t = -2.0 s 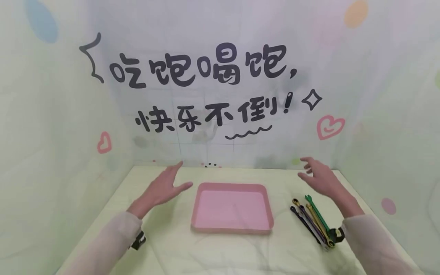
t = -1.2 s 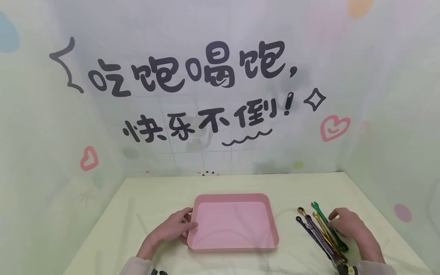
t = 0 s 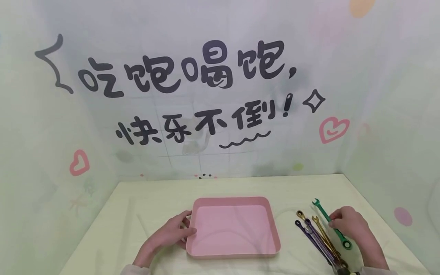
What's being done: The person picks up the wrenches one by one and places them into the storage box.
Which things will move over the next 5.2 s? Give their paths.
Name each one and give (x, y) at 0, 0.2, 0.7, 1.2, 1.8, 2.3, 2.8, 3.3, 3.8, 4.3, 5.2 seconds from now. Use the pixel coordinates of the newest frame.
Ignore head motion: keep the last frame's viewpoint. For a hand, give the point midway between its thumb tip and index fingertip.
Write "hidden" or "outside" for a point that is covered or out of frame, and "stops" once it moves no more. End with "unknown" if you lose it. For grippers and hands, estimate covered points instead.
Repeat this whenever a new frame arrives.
green wrench: (324, 220) (322, 216) (285, 210) (265, 219) (264, 227) stops
orange-gold wrench: (329, 241) (329, 241) (329, 241) (329, 241) (329, 241) (329, 241) (329, 241) (329, 241) (329, 241) (329, 239) (310, 216)

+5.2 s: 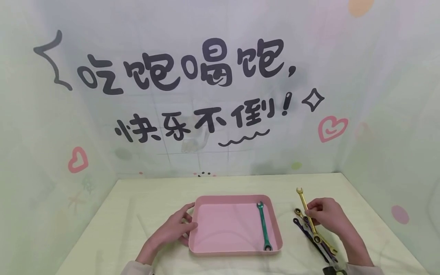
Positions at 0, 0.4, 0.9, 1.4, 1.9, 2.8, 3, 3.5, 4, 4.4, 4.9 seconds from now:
orange-gold wrench: (308, 215) (280, 212) (258, 218) (256, 225) stops
purple wrench: (319, 238) (319, 238) (319, 238) (319, 238) (319, 238) (319, 238) (320, 237) (325, 236) (316, 222) (294, 216) (263, 215)
right hand: (299, 212) (272, 209) (251, 215) (245, 222) (255, 211) (308, 225) (310, 233) (313, 231) (305, 218) (284, 212) (254, 207)

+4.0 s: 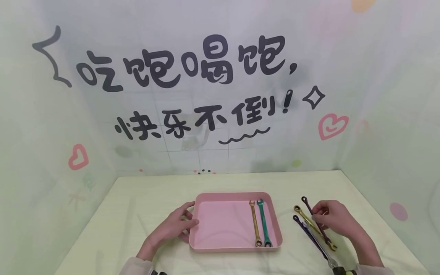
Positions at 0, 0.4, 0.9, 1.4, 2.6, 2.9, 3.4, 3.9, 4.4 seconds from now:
purple wrench: (316, 220) (295, 214) (263, 212) (247, 220) stops
right hand: (305, 216) (284, 209) (255, 205) (240, 215) (258, 209) (281, 210) (309, 223) (311, 231) (313, 228)

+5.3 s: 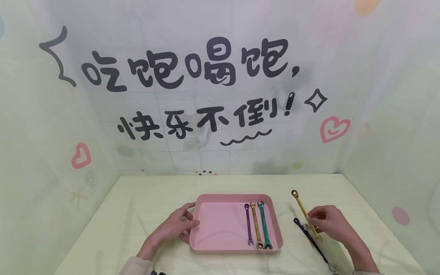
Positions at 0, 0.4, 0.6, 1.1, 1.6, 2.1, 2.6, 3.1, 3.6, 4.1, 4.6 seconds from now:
yellow-gold wrench: (307, 216) (288, 215) (278, 214) (252, 219) (242, 224) stops
right hand: (300, 219) (282, 218) (271, 219) (246, 221) (235, 224) (234, 224) (260, 213) (296, 217) (306, 236) (307, 238) (308, 235)

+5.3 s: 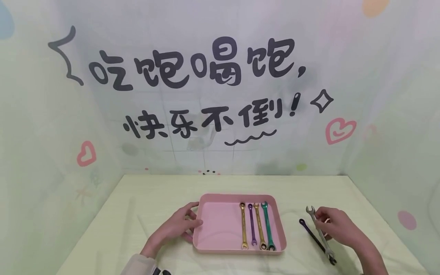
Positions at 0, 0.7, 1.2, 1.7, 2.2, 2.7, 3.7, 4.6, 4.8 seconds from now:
silver wrench: (320, 231) (280, 214) (250, 210) (236, 223) stops
right hand: (307, 222) (271, 205) (243, 205) (230, 217) (231, 217) (233, 211) (284, 211) (306, 238) (305, 235)

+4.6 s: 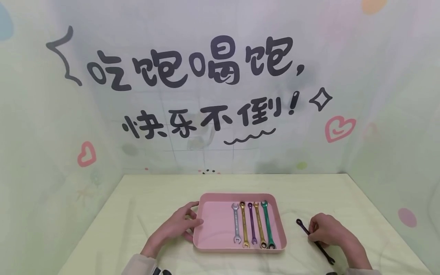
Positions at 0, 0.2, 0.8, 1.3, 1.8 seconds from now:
dark blue-black wrench: (316, 241) (315, 239) (305, 224) (274, 219) (241, 215)
right hand: (305, 236) (304, 234) (295, 220) (266, 215) (237, 211)

